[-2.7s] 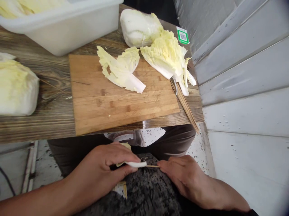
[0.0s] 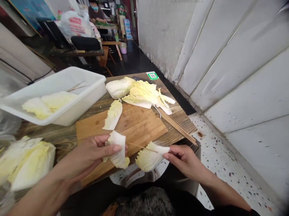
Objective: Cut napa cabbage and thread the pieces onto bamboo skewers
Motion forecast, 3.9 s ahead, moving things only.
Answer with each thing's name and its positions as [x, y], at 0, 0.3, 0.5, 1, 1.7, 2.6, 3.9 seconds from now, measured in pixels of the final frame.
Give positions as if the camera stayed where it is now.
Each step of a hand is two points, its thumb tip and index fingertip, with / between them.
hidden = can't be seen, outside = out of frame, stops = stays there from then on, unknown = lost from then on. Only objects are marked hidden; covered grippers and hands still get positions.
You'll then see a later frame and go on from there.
bamboo skewer: [154, 151] [153, 154] [153, 154] [153, 154] [155, 160] [159, 175] [147, 175]
small napa cabbage leaf piece: [150, 157] [151, 159] [151, 159] [151, 159] [155, 164] [162, 168] [155, 171]
long ragged napa cabbage leaf piece: [117, 150] [117, 155] [118, 157] [118, 157] [119, 162] [124, 186] [126, 183]
left hand: [125, 146]/[125, 145] [126, 149]/[128, 146] [126, 149]/[129, 144] [125, 150]/[129, 141] [127, 164]/[127, 158] [129, 193]/[128, 189] [127, 180]/[132, 174]
right hand: [163, 155]/[169, 164] [163, 157]/[168, 167] [163, 157]/[166, 166] [164, 157]/[168, 167] [165, 164]/[174, 172] [173, 173]/[180, 183] [162, 171]/[172, 181]

